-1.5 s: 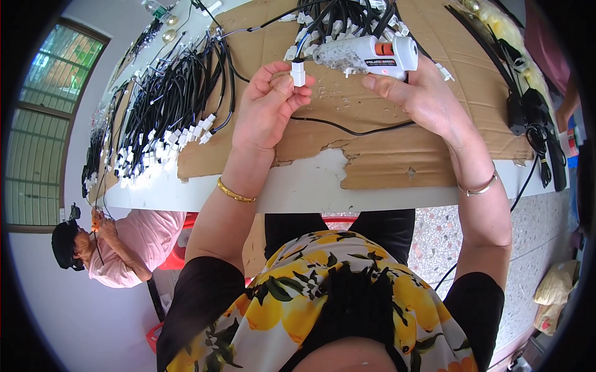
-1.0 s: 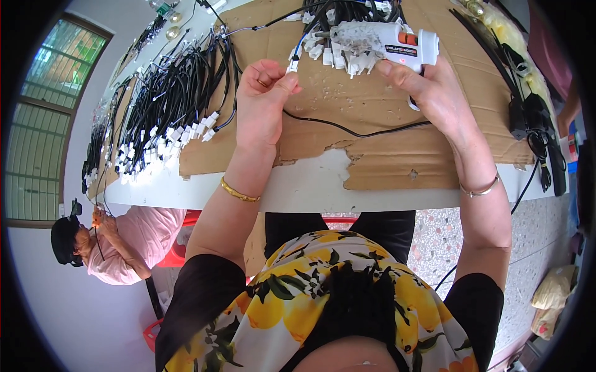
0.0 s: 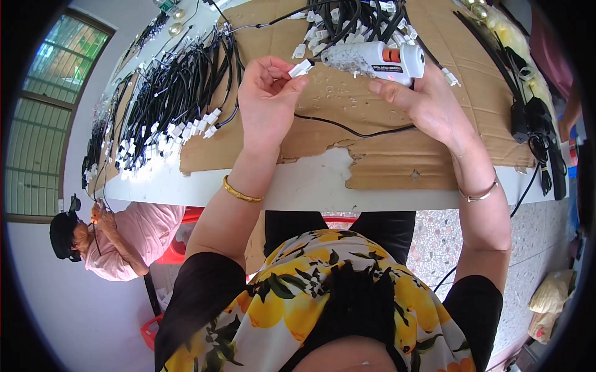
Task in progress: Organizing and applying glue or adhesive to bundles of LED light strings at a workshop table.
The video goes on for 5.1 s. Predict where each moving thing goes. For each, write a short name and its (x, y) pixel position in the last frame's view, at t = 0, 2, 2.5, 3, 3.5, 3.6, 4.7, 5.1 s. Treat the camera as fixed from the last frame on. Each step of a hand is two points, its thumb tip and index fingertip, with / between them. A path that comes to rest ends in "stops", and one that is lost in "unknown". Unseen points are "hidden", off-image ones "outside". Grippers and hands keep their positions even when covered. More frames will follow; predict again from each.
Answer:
white hot glue gun: (377, 60) (415, 33) (412, 34) (411, 35) (412, 35) (411, 35) (411, 37) (406, 38)
black cable with white connector: (343, 32) hidden (168, 102) (177, 106) (176, 80) (183, 82) (203, 70) (238, 83)
left hand: (304, 77)/(287, 64) (82, 26)/(80, 24) (144, 134)/(141, 134) (155, 137)/(151, 137) (172, 110)/(166, 99) (183, 114)/(173, 101) (204, 99)/(186, 85) (233, 128)/(219, 110)
right hand: (378, 88)/(379, 70) (406, 45)/(404, 58) (405, 46)/(402, 60) (405, 49)/(403, 60) (403, 52)/(402, 61) (403, 52)/(402, 61) (403, 53)/(399, 58) (398, 53)/(396, 62)

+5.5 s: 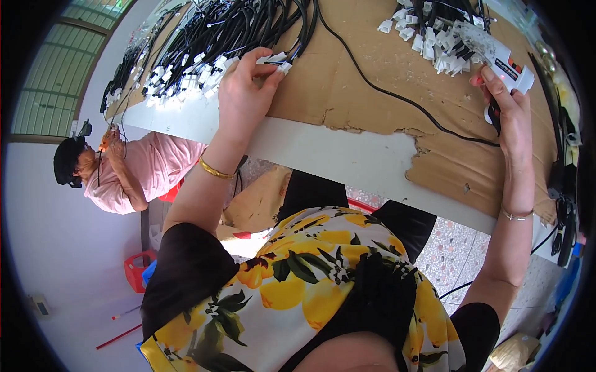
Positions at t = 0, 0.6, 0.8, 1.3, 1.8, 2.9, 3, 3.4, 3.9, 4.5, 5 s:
white hot glue gun: (498, 61) (500, 61) (499, 60) (497, 58) (509, 57) (523, 60) (525, 63) (538, 70) (540, 72) (539, 72) (544, 73)
left hand: (277, 73)/(269, 55) (279, 79)/(272, 60) (283, 79)/(278, 60) (285, 81)/(278, 61) (265, 38)/(278, 38) outside outside outside outside outside outside
right hand: (487, 70)/(479, 79) (488, 70)/(478, 75) (487, 70)/(478, 74) (486, 70)/(476, 70) (498, 63)/(490, 70) (509, 57)/(497, 58) (510, 58)/(499, 59) (527, 68)/(516, 63) (527, 65)/(518, 62) stops

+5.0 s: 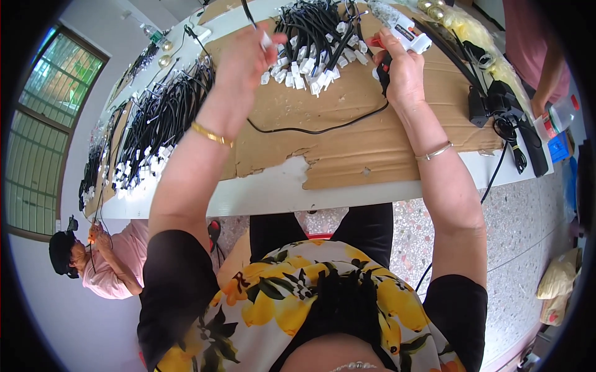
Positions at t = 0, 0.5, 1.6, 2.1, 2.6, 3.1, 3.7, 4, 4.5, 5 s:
white hot glue gun: (400, 28) (376, 35) (324, 89) (322, 90) (326, 89) stops
black cable with white connector: (248, 11) (272, 64) (248, 61) (251, 61) (267, 61) (270, 58) (272, 56) (275, 54) (281, 47) (283, 48)
left hand: (256, 26)/(263, 25) (285, 108)/(286, 87) (270, 104)/(267, 90) (270, 105)/(267, 90) (273, 109)/(270, 94) (276, 110)/(269, 92) (274, 109)/(263, 92) stops
right hand: (383, 31)/(375, 36) (357, 47)/(352, 50) (323, 112)/(318, 98) (323, 111)/(318, 98) (324, 110)/(326, 96) (325, 108)/(330, 97) stops

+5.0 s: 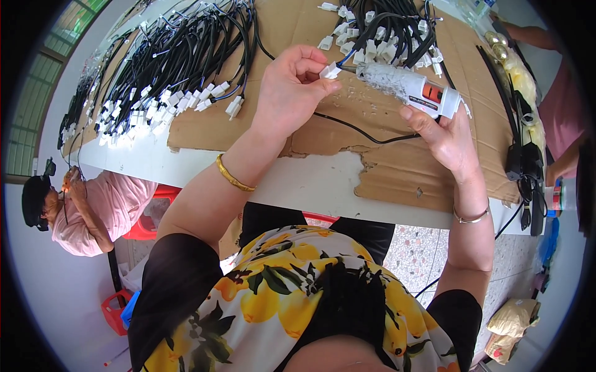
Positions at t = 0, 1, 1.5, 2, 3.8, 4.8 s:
black cable with white connector: (374, 21) (368, 19) (363, 18) (361, 18) (366, 21) hidden
right hand: (403, 114)/(407, 99) (405, 110)/(407, 97) (403, 108)/(410, 92) (403, 109)/(410, 93) (411, 107)/(411, 86) (409, 107)/(409, 86)

